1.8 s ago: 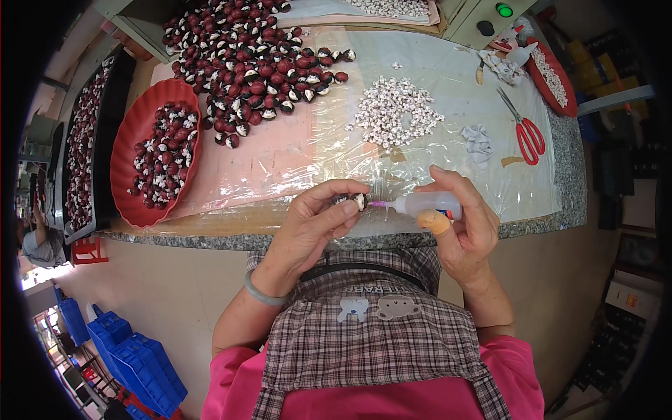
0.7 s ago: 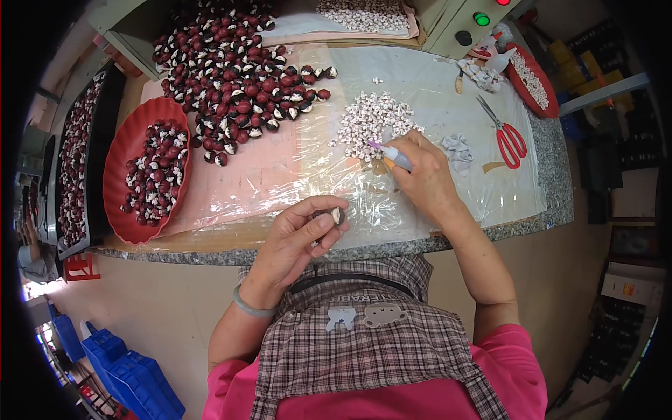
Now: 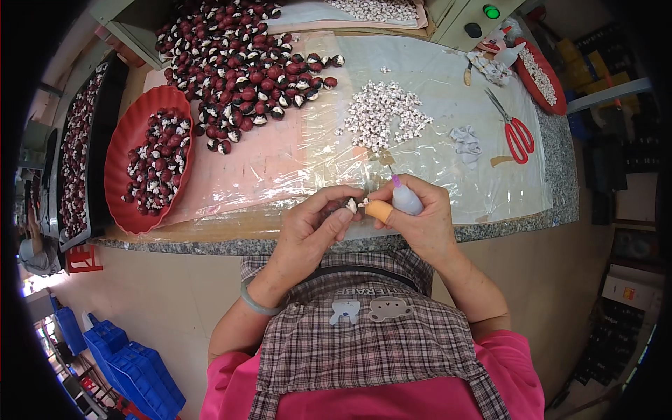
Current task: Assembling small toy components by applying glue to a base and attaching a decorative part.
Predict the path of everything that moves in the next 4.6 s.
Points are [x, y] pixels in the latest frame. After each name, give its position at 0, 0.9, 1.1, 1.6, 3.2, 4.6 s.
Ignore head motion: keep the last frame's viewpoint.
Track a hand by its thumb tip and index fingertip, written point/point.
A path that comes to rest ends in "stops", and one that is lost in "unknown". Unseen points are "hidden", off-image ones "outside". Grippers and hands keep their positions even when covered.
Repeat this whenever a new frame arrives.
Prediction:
glue bottle with purple nozzle: [405, 198] [420, 199] [419, 201] [419, 201] [406, 210] [420, 156]
red, black and white toy body: [348, 206] [173, 153] hidden hidden hidden hidden
small white decorative part: [363, 203] [184, 149] hidden hidden hidden hidden
left hand: [350, 211]/[357, 194] [173, 158]/[172, 136] [186, 151]/[184, 119] [243, 174]/[247, 152] [338, 212]/[344, 194] [332, 210]/[337, 190]
right hand: [372, 207]/[374, 198] [384, 207]/[382, 182] [387, 209]/[384, 188] [393, 208]/[401, 180] [401, 216]/[413, 176] [394, 163]/[397, 160]

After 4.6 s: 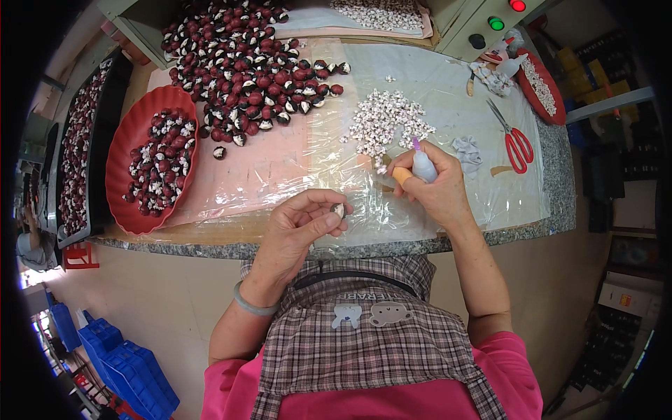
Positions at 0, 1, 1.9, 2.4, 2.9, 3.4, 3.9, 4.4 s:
glue bottle with purple nozzle: [423, 165] [370, 192] [387, 194] [407, 197] [395, 216] [394, 227] [398, 213] [398, 221]
red, black and white toy body: [337, 211] [291, 190] [295, 192] [332, 210] [344, 217] [344, 223] [242, 189] hidden
small white decorative part: [382, 169] hidden hidden [368, 201] [355, 213] [351, 222] [250, 191] hidden
left hand: [337, 216]/[343, 197] [290, 197]/[293, 173] [293, 199]/[298, 176] [328, 215]/[332, 195] [344, 226]/[346, 204] [347, 231]/[350, 209] [258, 196]/[259, 175] [240, 165]/[237, 148]
right hand: [398, 171]/[401, 168] [366, 196]/[367, 181] [383, 201]/[377, 185] [377, 205]/[378, 193] [364, 221]/[369, 211] [359, 229]/[366, 221] [362, 223]/[359, 202] [366, 229]/[367, 208]

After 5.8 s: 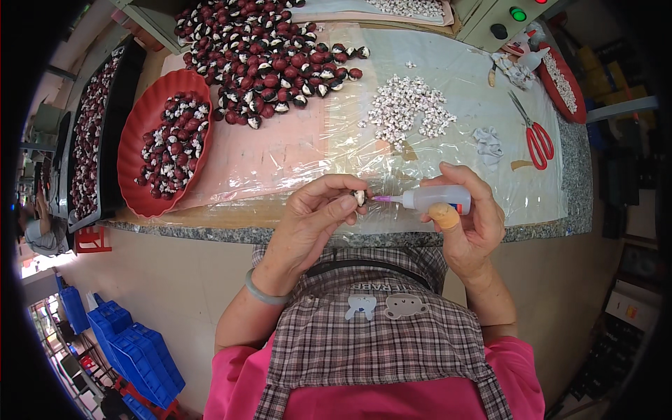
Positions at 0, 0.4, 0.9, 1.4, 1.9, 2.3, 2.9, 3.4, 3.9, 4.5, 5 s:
glue bottle with purple nozzle: [435, 199] [430, 200] [458, 178] [428, 155] [431, 153] [415, 161] [423, 186] [417, 195] [412, 196] [415, 211] [428, 188]
red, black and white toy body: [357, 197] [359, 199] [347, 192] [338, 189] [339, 187] [340, 186] [355, 190] [362, 197] [365, 204] [364, 204] [337, 183]
small white decorative part: hidden hidden hidden hidden [400, 153] [394, 167] [382, 190] [375, 198] [372, 203] [371, 202] [346, 180]
left hand: [350, 199]/[361, 183] [354, 201]/[365, 187] [339, 195]/[350, 173] [334, 193]/[345, 173] [335, 192]/[346, 171] [339, 191]/[347, 169] [354, 196]/[362, 173] [361, 203]/[370, 183] [364, 213]/[370, 192] [365, 213]/[371, 193] [339, 187]/[352, 169]
right hand: [428, 207]/[442, 167] [423, 209]/[438, 171] [452, 186]/[464, 164] [411, 156]/[419, 146] [414, 156]/[412, 141] [407, 168]/[409, 149] [395, 195]/[388, 181] [392, 210]/[381, 191] [386, 209]/[384, 195] [381, 208]/[389, 198] [393, 192]/[394, 171]

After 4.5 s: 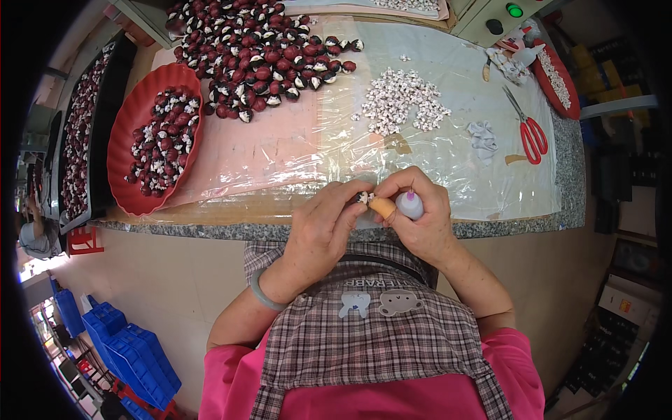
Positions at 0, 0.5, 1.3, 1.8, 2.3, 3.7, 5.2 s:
glue bottle with purple nozzle: [410, 205] [424, 181] [429, 184] [436, 174] [442, 185] [466, 144] [423, 193]
red, black and white toy body: [358, 198] [331, 176] hidden hidden hidden hidden hidden
red, black and white toy body: hidden hidden [302, 114] [346, 169] [359, 181] [353, 180] [367, 189]
small white decorative part: [365, 196] [340, 174] hidden hidden hidden hidden hidden
left hand: [359, 207]/[365, 187] [333, 181]/[346, 163] [298, 116]/[305, 107] [343, 167]/[353, 153] [354, 180]/[367, 165] [351, 181]/[364, 164] [366, 199]/[373, 178]
right hand: [376, 203]/[383, 192] [387, 186]/[389, 164] [403, 189]/[410, 168] [424, 181]/[427, 154] [436, 191]/[451, 152] [442, 144]/[447, 133] [388, 193]/[390, 188]

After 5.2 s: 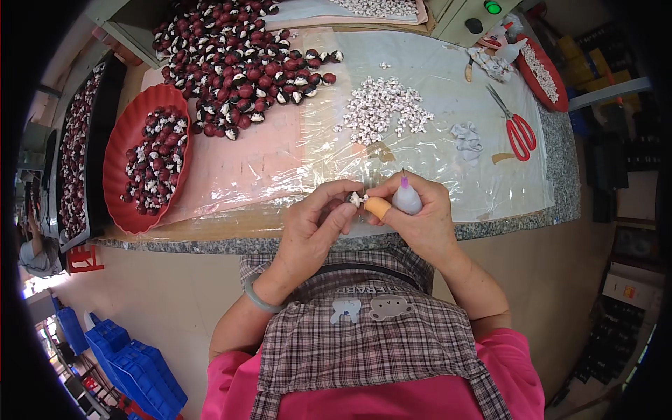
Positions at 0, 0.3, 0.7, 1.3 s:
red, black and white toy body: [352, 198] [351, 203] [295, 173] hidden
small white decorative part: [362, 198] [357, 202] [291, 168] hidden
left hand: [351, 209]/[357, 187] [352, 211]/[358, 192] [288, 169]/[300, 159] [232, 128]/[228, 109]
right hand: [372, 202]/[373, 196] [367, 207]/[371, 204] [372, 200]/[366, 175] [379, 209]/[375, 193]

